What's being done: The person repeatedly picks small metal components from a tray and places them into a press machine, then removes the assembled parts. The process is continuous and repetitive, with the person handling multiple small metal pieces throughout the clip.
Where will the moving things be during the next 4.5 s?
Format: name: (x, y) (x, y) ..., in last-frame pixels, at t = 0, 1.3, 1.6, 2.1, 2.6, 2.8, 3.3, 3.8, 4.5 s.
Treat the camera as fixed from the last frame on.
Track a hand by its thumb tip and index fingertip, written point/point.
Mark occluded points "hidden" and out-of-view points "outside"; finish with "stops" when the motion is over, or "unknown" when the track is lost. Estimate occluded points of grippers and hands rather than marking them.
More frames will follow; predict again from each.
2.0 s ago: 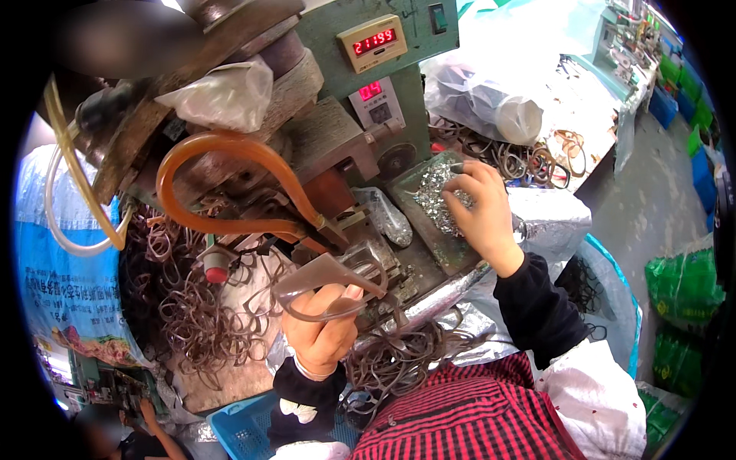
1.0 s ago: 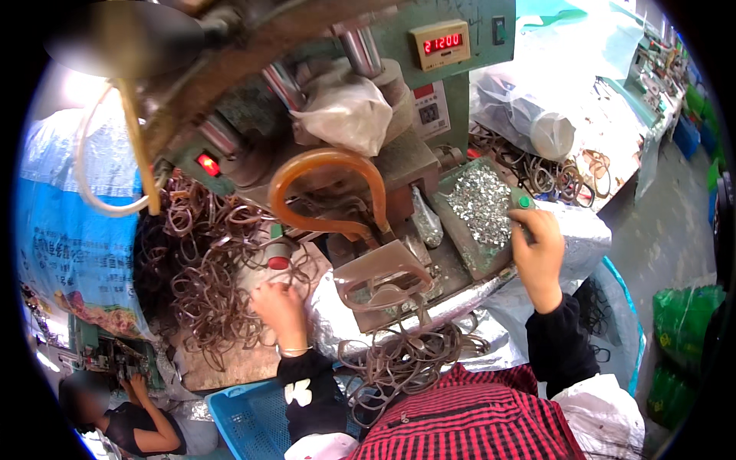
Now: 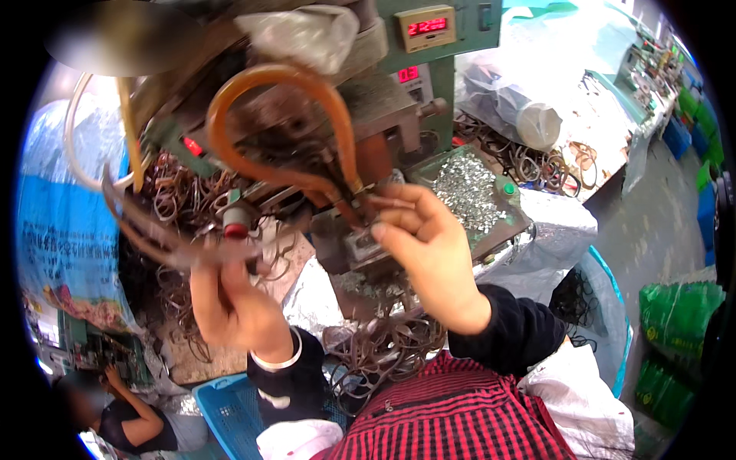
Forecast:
brown plastic eyeglass frame: (190, 244) (361, 261) (361, 261) (361, 261) (361, 261) hidden hidden hidden hidden
brown plastic eyeglass frame: hidden hidden (279, 253) (276, 253) (188, 247) (242, 279) (206, 276) (276, 275) (351, 253)
left hand: (230, 269)/(207, 241) (237, 316)/(223, 297) (286, 263)/(273, 266) (277, 263)/(276, 254) (224, 266)/(198, 242) (277, 282)/(270, 261) (243, 283)/(218, 256) (306, 290)/(309, 268) (354, 274)/(367, 278)
right hand: (378, 237)/(380, 191) (492, 190)/(487, 186) (463, 184)/(461, 177) (416, 215)/(413, 199) (375, 227)/(377, 184) (386, 243)/(384, 194) (395, 264)/(365, 230) (415, 239)/(394, 212) (455, 204)/(455, 193)

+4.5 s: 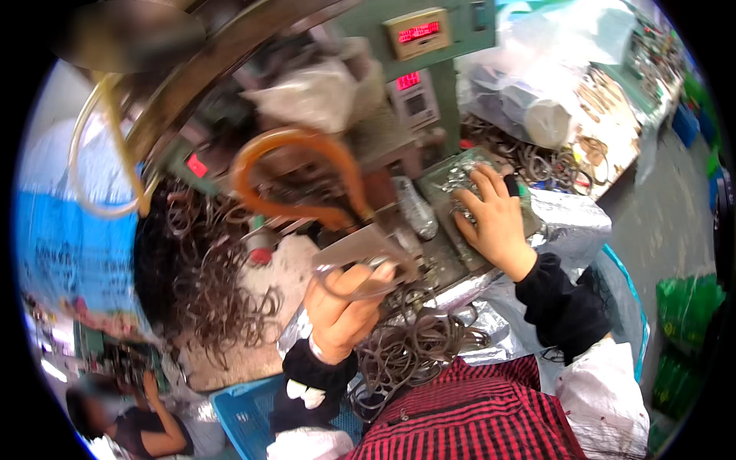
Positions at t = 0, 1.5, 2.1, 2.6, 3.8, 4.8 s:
brown plastic eyeglass frame: hidden (290, 263) (215, 321) (233, 272) (370, 271) (370, 271)
left hand: (366, 285)/(379, 289) (285, 274)/(282, 270) (240, 323)/(210, 306) (261, 286)/(248, 268) (283, 335)/(279, 326) (279, 277)/(276, 266)
right hand: (468, 208)/(468, 197) (418, 222)/(416, 208) (383, 246)/(392, 209) (396, 291)/(391, 210) (483, 198)/(484, 189) (418, 221)/(417, 211)

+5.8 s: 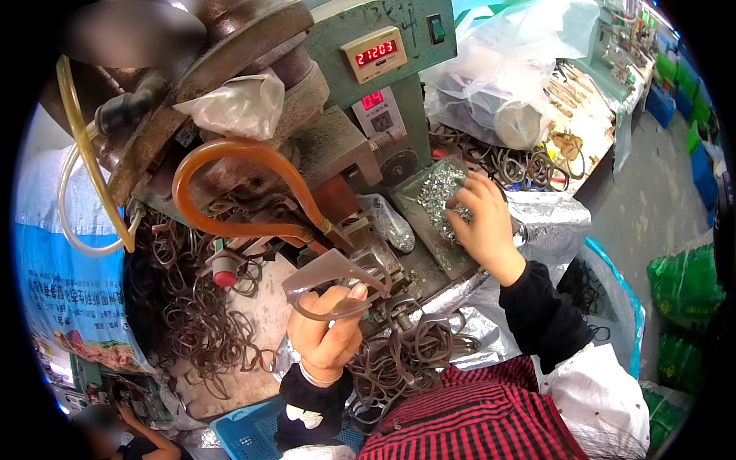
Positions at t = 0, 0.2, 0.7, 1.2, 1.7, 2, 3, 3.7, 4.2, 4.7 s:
brown plastic eyeglass frame: (333, 285) (340, 282) (387, 257) (387, 257) (387, 257) (387, 257) hidden hidden hidden hidden
brown plastic eyeglass frame: hidden hidden hidden (250, 335) (243, 296) (181, 284) (330, 288) (335, 290) (345, 286) (345, 286)
left hand: (351, 302)/(363, 290) (347, 297)/(360, 293) (219, 364)/(212, 355) (266, 337)/(261, 341) (239, 310)/(231, 298) (222, 300)/(197, 277) (338, 302)/(354, 295) (345, 303)/(359, 301) (265, 304)/(271, 292) (266, 288)/(263, 283)
right hand: (454, 211)/(459, 202) (449, 215)/(451, 205) (461, 196)/(462, 189) (486, 212)/(485, 203) (374, 247)/(370, 222) (359, 252)/(355, 216) (444, 203)/(448, 200) (481, 196)/(479, 188) (455, 199)/(449, 192) (480, 245)/(473, 236)

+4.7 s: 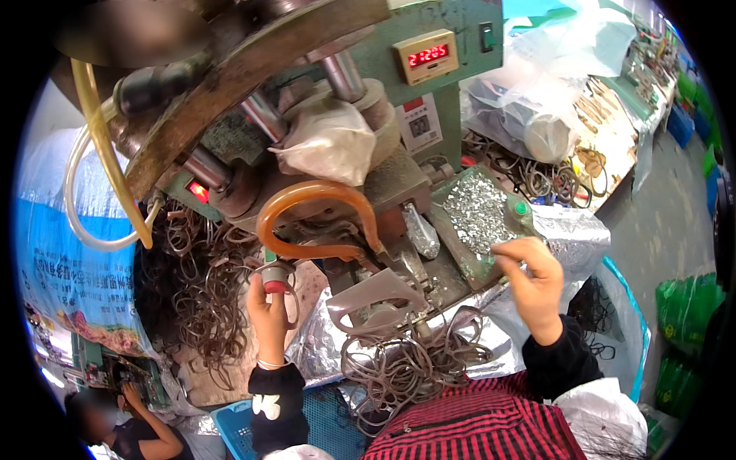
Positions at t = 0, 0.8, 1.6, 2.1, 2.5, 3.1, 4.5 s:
brown plastic eyeglass frame: (279, 293) (203, 303) (362, 298) (385, 295) (385, 295) (385, 295) hidden
brown plastic eyeglass frame: hidden hidden hidden hidden (265, 309) (265, 303) (363, 297)
left hand: (280, 286)/(278, 280) (249, 318)/(227, 292) (371, 308)/(383, 296) (236, 297)/(234, 296) (278, 311)/(277, 309) (262, 321)/(257, 305) (368, 307)/(380, 309)
right hand: (503, 259)/(498, 250) (393, 281)/(392, 235) (451, 233)/(446, 218) (467, 199)/(465, 188) (523, 246)/(522, 238) (400, 257)/(405, 221) (450, 240)/(447, 227)

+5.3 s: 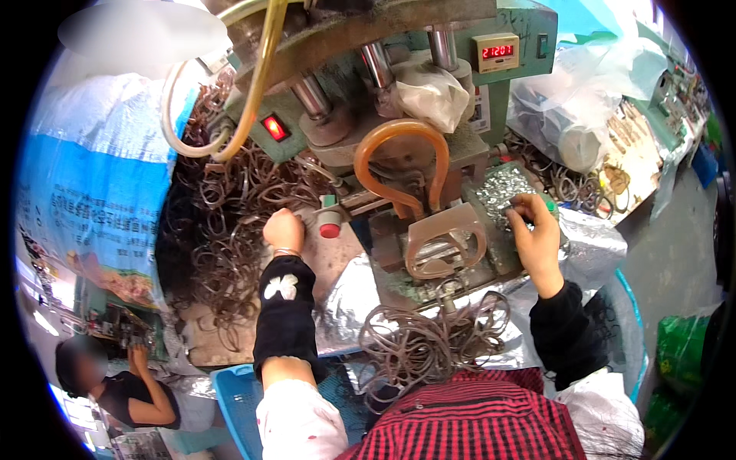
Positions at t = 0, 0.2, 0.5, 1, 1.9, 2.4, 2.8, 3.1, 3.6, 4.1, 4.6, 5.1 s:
brown plastic eyeglass frame: hidden hidden hidden (262, 260) (411, 243) (418, 252) (447, 248) (447, 248) (447, 248) hidden hidden hidden
brown plastic eyeglass frame: hidden hidden hidden hidden hidden hidden hidden hidden (285, 256) (231, 219) (414, 247) (420, 247)
left hand: (293, 216)/(289, 220) (287, 230)/(284, 236) (281, 295)/(276, 296) (245, 275)/(240, 263) (403, 274)/(426, 265) (399, 286)/(413, 272) (211, 311)/(202, 300) (275, 278)/(275, 275) (272, 255)/(277, 259) (220, 232)/(221, 221) (399, 271)/(424, 264) (405, 270)/(425, 261)
right hand: (513, 212)/(517, 202) (538, 234)/(539, 226) (457, 222)/(455, 207) (438, 257)/(441, 213) (519, 192)/(522, 190) (479, 196)/(483, 184) (534, 201)/(534, 193) (515, 201)/(515, 195) (466, 220)/(463, 206) (436, 236)/(439, 196) (509, 217)/(515, 208) (494, 221)/(495, 210)

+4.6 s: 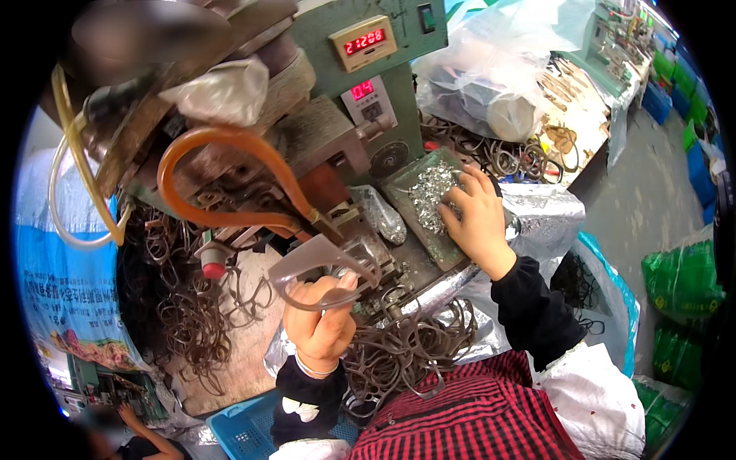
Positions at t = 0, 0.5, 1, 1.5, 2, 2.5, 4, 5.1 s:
brown plastic eyeglass frame: hidden hidden hidden hidden (231, 305) (248, 302) (366, 282) hidden
left hand: (330, 293)/(349, 283) (337, 290)/(352, 279) (197, 333)/(191, 322) (229, 314)/(229, 313) (238, 325)/(238, 317) (271, 315)/(269, 298) (269, 287)/(262, 289) (284, 320)/(283, 308)
right hand: (446, 207)/(450, 196) (431, 214)/(429, 203) (455, 186)/(453, 180) (507, 216)/(504, 208) (367, 238)/(368, 207) (392, 255)/(373, 224) (501, 217)/(500, 210) (371, 283)/(354, 224)

